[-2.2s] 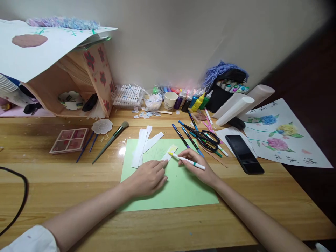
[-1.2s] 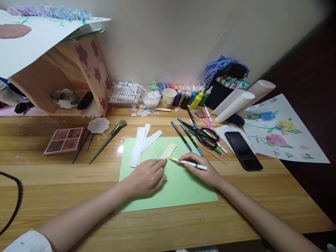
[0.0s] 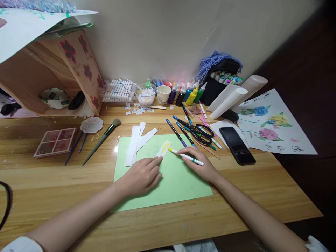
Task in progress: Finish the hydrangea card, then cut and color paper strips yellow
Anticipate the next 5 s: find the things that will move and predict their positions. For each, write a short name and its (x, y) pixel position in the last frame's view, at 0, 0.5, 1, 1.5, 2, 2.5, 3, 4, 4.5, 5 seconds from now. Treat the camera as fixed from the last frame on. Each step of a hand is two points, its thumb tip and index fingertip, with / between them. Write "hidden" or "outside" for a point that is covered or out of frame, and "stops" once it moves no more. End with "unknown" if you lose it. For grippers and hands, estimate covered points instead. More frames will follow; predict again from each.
white marker with yellow tip: (186, 156) (187, 156) (180, 163) (179, 167) (184, 147) (176, 126) (175, 159) (180, 150) (180, 152) (177, 160)
left hand: (160, 176)/(159, 173) (160, 175)/(160, 172) (159, 178)/(156, 179) (159, 178)/(155, 179) (159, 178)/(155, 178) (157, 176)/(154, 177) (158, 174)/(154, 174) stops
right hand: (184, 158)/(178, 154) (185, 157)/(179, 153) (178, 167)/(169, 162) (178, 168)/(169, 164) (179, 151)/(172, 148) (169, 134)/(170, 133) (175, 159)/(170, 158) (179, 150)/(176, 151) (181, 151)/(177, 153) (178, 159)/(175, 161)

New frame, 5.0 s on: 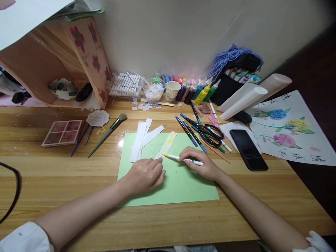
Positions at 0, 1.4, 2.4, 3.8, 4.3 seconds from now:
white marker with yellow tip: (184, 160) (193, 147) (182, 156) (186, 160) (192, 154)
left hand: (164, 172)/(159, 172) (164, 178)/(159, 180) (162, 172)/(160, 172) (164, 171)/(163, 168) (164, 172)/(162, 169)
right hand: (185, 158)/(181, 161) (196, 147)/(190, 146) (182, 155)/(179, 157) (187, 158)/(183, 161) (193, 153)/(188, 155)

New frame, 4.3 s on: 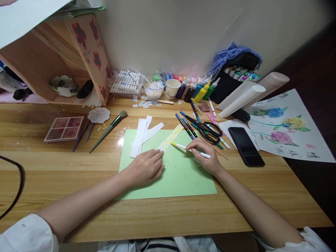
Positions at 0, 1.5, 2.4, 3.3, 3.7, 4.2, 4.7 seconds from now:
white marker with yellow tip: (191, 150) (185, 161) (181, 153) (200, 136) (204, 136) (193, 139) (187, 147)
left hand: (164, 167)/(162, 164) (159, 160)/(156, 159) (163, 169)/(159, 169) (165, 143)/(160, 146) (157, 147)/(155, 151) (162, 161)/(165, 151) (161, 162)/(163, 149)
right hand: (192, 149)/(187, 151) (186, 162)/(181, 164) (182, 155)/(177, 156) (199, 137)/(190, 142) (204, 137)/(194, 141) (196, 141)/(189, 131) (187, 147)/(182, 147)

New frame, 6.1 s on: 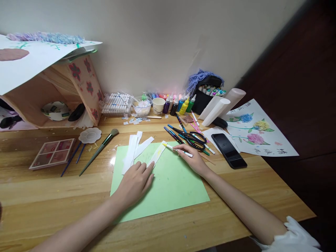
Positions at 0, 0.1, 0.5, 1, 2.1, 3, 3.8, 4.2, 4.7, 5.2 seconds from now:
white marker with yellow tip: (177, 150) (176, 152) (178, 151) (182, 151) (180, 147) (181, 150) (174, 166) (174, 161) (173, 161) (173, 166)
left hand: (153, 175)/(155, 164) (153, 175)/(155, 164) (153, 175)/(155, 164) (153, 175)/(155, 164) (131, 159)/(133, 145) (147, 173)/(155, 162) (147, 167)/(147, 162) (149, 170)/(146, 165) (148, 170)/(145, 168) (149, 170)/(145, 170)
right hand: (178, 151)/(173, 151) (177, 153)/(173, 152) (178, 151)/(174, 151) (181, 150)/(178, 150) (181, 148)/(176, 146) (182, 148)/(178, 149) (173, 168)/(169, 166) (173, 164)/(168, 162) (173, 162)/(168, 160) (174, 170)/(168, 168)

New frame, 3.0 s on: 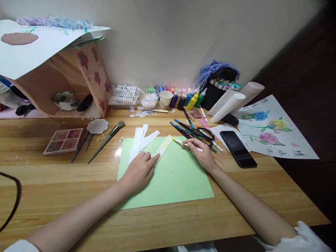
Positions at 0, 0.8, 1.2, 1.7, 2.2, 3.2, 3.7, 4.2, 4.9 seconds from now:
white marker with yellow tip: (187, 145) (180, 160) (179, 155) (178, 155) (179, 160) (174, 171) (173, 167) (173, 167) (168, 168)
paper strip colored yellow: (162, 150) (161, 151) (161, 151) (161, 151) (161, 151) (160, 152) (161, 152) (160, 155) (159, 156)
left hand: (152, 165)/(160, 155) (152, 159)/(152, 154) (153, 162)/(151, 158) (153, 162)/(149, 160) (154, 162)/(150, 162) (150, 159)/(150, 161) (149, 159)/(150, 160) (148, 160)/(150, 160) (154, 183)/(152, 171)
right hand: (188, 143)/(184, 143) (179, 162)/(174, 160) (179, 158)/(174, 156) (179, 157)/(174, 154) (179, 163)/(173, 161) (175, 174)/(168, 173) (174, 170)/(167, 168) (175, 170)/(169, 168) (170, 170)/(164, 169)

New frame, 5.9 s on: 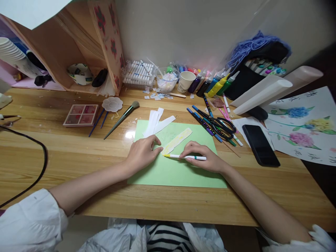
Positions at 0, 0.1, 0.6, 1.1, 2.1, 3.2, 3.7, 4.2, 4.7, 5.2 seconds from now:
white marker with yellow tip: (185, 157) (185, 156) (191, 153) (199, 146) (204, 142) (210, 133) (221, 131) (220, 131) (217, 133) (215, 136)
paper strip colored yellow: (176, 141) (176, 142) (177, 141) (178, 140) (179, 139) (180, 138) (181, 109) (175, 108) stops
white paper strip: (154, 125) (154, 125) (154, 125) (154, 125) (154, 125) (154, 125) (154, 125) (154, 126) (153, 127) (166, 143)
left hand: (161, 148)/(159, 145) (161, 148)/(159, 145) (161, 149)/(165, 149) (159, 151)/(170, 148) (158, 152)/(170, 149) (167, 153)/(162, 148) (166, 101)/(160, 107) (158, 121)/(151, 123) (158, 120)/(151, 121) (171, 135)/(169, 127)
right hand: (186, 158)/(180, 158) (186, 158)/(180, 157) (192, 154)/(188, 154) (199, 148)/(195, 148) (206, 142)/(200, 142) (211, 134)/(206, 131) (220, 131)/(215, 128) (220, 131)/(213, 127) (218, 133)/(211, 129) (213, 137)/(207, 134)

